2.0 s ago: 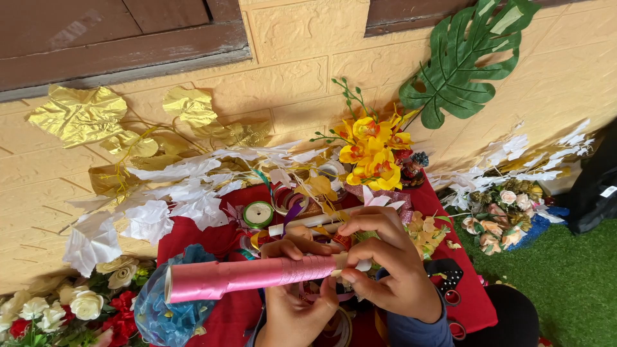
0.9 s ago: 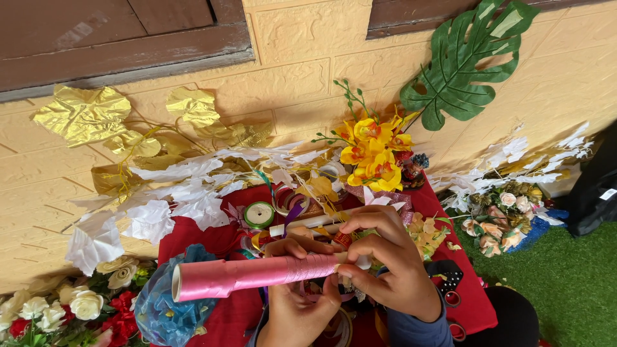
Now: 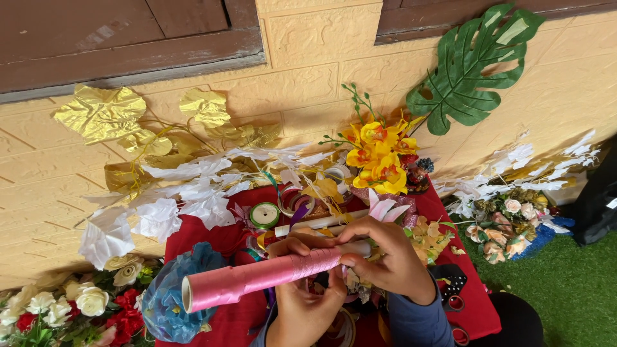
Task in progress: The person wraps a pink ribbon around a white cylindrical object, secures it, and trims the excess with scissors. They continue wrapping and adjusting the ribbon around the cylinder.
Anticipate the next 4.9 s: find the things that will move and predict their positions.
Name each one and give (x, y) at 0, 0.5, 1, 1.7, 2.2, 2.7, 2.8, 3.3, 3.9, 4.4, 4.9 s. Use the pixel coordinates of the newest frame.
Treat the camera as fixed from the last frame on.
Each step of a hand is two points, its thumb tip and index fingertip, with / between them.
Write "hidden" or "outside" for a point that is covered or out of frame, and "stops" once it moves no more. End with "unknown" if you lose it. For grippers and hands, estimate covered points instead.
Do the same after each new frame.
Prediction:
white tube wrapped in pink ribbon: (280, 270) (280, 270) (281, 271) (280, 273) (276, 279) (276, 280) (275, 281) (275, 282) (272, 280) stops
left hand: (342, 267)/(308, 252) (342, 266)/(309, 250) (341, 266)/(311, 253) (343, 266)/(309, 254) (336, 274)/(301, 263) (336, 274)/(296, 268) (337, 276)/(297, 267) (338, 271)/(297, 266) (336, 266)/(295, 263) (332, 265)/(293, 261) (331, 266)/(294, 258)
right hand: (343, 259)/(340, 240) (343, 259)/(340, 239) (347, 257)/(341, 240) (346, 262)/(341, 244) (346, 271)/(343, 251) (358, 289)/(346, 255) (360, 282)/(345, 254) (351, 271)/(340, 257) (345, 269)/(337, 252) (355, 272)/(331, 247) (348, 267)/(333, 246)

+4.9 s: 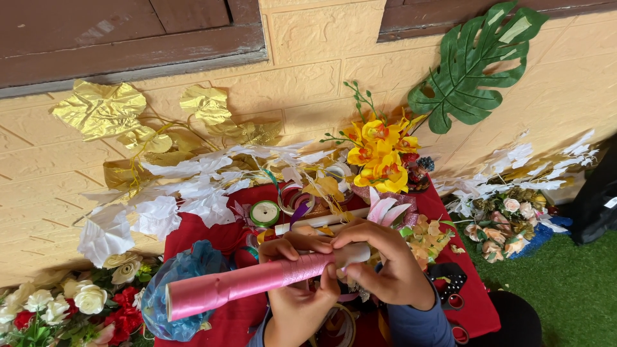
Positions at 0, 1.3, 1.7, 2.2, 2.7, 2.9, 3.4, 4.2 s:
white tube wrapped in pink ribbon: (272, 276) (320, 227) (324, 267) (312, 270) (230, 247) (230, 254) (237, 261) (264, 245)
pink ribbon strip: hidden (319, 286) (319, 286) (319, 286) (319, 286) (319, 286) (309, 288) (279, 230)
left hand: (331, 266)/(294, 258) (325, 310)/(302, 251) (345, 322)/(305, 245) (313, 282)/(310, 252) (252, 250)/(233, 254) (253, 256)/(236, 251) (260, 256)/(246, 251) (282, 250)/(281, 229)
right hand: (348, 267)/(333, 246) (380, 233)/(375, 203) (370, 261)/(353, 231) (370, 267)/(368, 208) (319, 266)/(318, 247) (310, 254)/(318, 243) (320, 256)/(306, 252) (323, 228)/(312, 221)

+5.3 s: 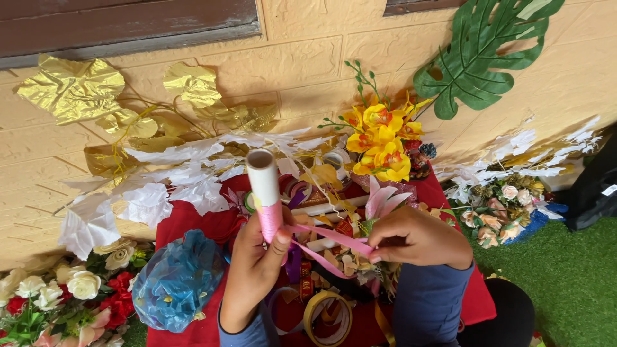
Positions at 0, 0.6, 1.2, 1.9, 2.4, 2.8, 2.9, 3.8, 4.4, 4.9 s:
white tube wrapped in pink ribbon: (271, 220) (263, 220) (301, 217) (334, 218) (339, 219) (335, 217) (334, 215) (346, 221) (346, 221) (347, 226)
pink ribbon strip: (337, 238) (330, 212) (383, 217) (368, 220) (362, 206) (358, 195) (358, 195) (365, 219) (364, 230) (366, 233)
left hand: (287, 231)/(295, 228) (277, 233)/(285, 226) (318, 229)/(313, 221) (340, 232)/(336, 224) (342, 232)/(337, 214) (336, 229)/(325, 189) (335, 229)/(324, 184) (343, 235)/(345, 193) (336, 235)/(347, 194) (337, 237)/(349, 197)
right hand: (368, 258)/(371, 258) (407, 195)/(397, 184) (407, 183)/(425, 140) (383, 204)/(404, 212) (367, 206)/(375, 200) (372, 213)/(366, 202) (370, 213)/(364, 203) (377, 211)/(386, 198) (371, 215)/(387, 196) (377, 215)/(390, 198)

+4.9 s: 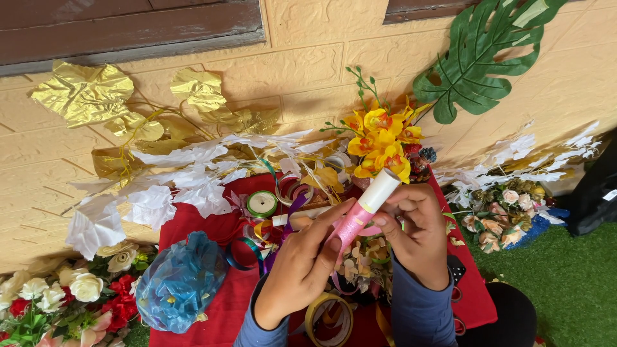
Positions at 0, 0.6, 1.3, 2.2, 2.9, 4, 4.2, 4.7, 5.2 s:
white tube wrapped in pink ribbon: (348, 227) (348, 231) (345, 225) (344, 237) (338, 231) (335, 249) (335, 248) (337, 246) (341, 239)
pink ribbon strip: (366, 230) (367, 227) (360, 208) (345, 235) (351, 232) (347, 230) (346, 230) (349, 231) (352, 231)
left hand: (338, 238)/(350, 199) (347, 246)/(351, 204) (356, 237)/(334, 191) (350, 245)/(341, 259) (337, 230)/(351, 246) (334, 225)/(352, 257) (331, 223)/(351, 255) (331, 222)/(354, 253) (330, 224)/(358, 249)
right hand: (378, 217)/(390, 200) (381, 216)/(392, 197) (372, 216)/(375, 182) (357, 241)/(348, 212) (364, 228)/(368, 194) (353, 232)/(365, 197) (353, 234)/(364, 196) (356, 230)/(365, 195) (362, 233)/(369, 196)

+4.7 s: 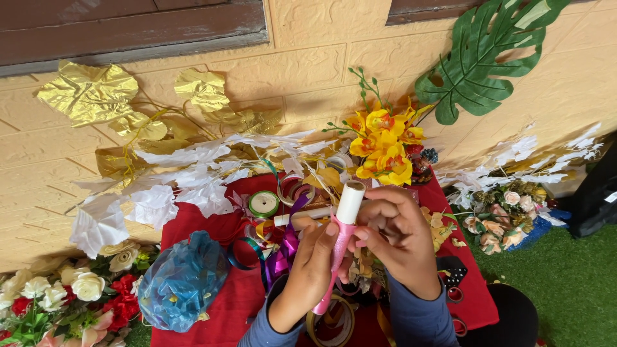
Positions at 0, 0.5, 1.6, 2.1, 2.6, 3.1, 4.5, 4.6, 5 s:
white tube wrapped in pink ribbon: (338, 248) (342, 241) (345, 241) (340, 234) (340, 235) (335, 231) (281, 325) (268, 319) (314, 333)
pink ribbon strip: (350, 232) (354, 233) (354, 231) (354, 225) (358, 228) (349, 225) (334, 276) (320, 278) (311, 246)
roll of yellowish tape: (331, 321) (331, 321) (331, 321) (331, 321) (331, 321) (331, 321) (381, 297) (380, 300) (379, 333)
left hand: (332, 224)/(356, 255) (332, 226)/(360, 251) (340, 228)/(358, 249) (345, 229)/(357, 234) (349, 230)/(351, 241) (341, 228)/(339, 242) (270, 310)/(293, 319) (252, 299)/(277, 312) (307, 311)/(334, 318)
right hand: (357, 232)/(367, 196) (364, 234)/(371, 198) (364, 222)/(370, 181) (361, 216)/(368, 178) (385, 206)/(387, 176) (588, 269)/(602, 241) (352, 322)/(351, 304) (355, 319)/(356, 315) (354, 346)/(356, 342)

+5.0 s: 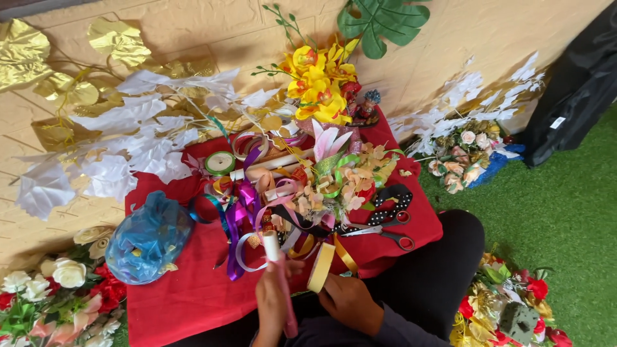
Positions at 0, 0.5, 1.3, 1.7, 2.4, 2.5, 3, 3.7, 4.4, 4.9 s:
white tube wrapped in pink ribbon: (281, 283) (301, 288) (311, 290) (317, 288) (316, 283) (316, 282) (315, 279) (313, 277) (315, 265) (315, 265)
pink ribbon strip: (270, 207) (266, 231) (279, 244) (282, 244) (284, 243) (283, 242) (283, 242) (282, 241) stops
scissors with black and red handles: (381, 228) (381, 228) (381, 228) (381, 228) (381, 228) (381, 228) (383, 231) (383, 241) (394, 274) (376, 281)
left hand: (270, 265)/(299, 269) (295, 282)/(309, 283) (315, 286)/(319, 292) (322, 285)/(323, 285) (324, 281)/(321, 278) (324, 281)/(320, 278) (322, 277)/(319, 282) (319, 275)/(317, 282) (321, 262)/(316, 263) (320, 263)/(316, 266)
right hand: (320, 290)/(322, 286) (317, 293)/(324, 292) (348, 263)/(344, 262) (346, 263)/(348, 266) (350, 263)/(349, 267) (349, 264)/(349, 266) (412, 244)/(401, 221) (405, 257)/(399, 236) (404, 307)/(397, 281) (388, 314)/(382, 290)

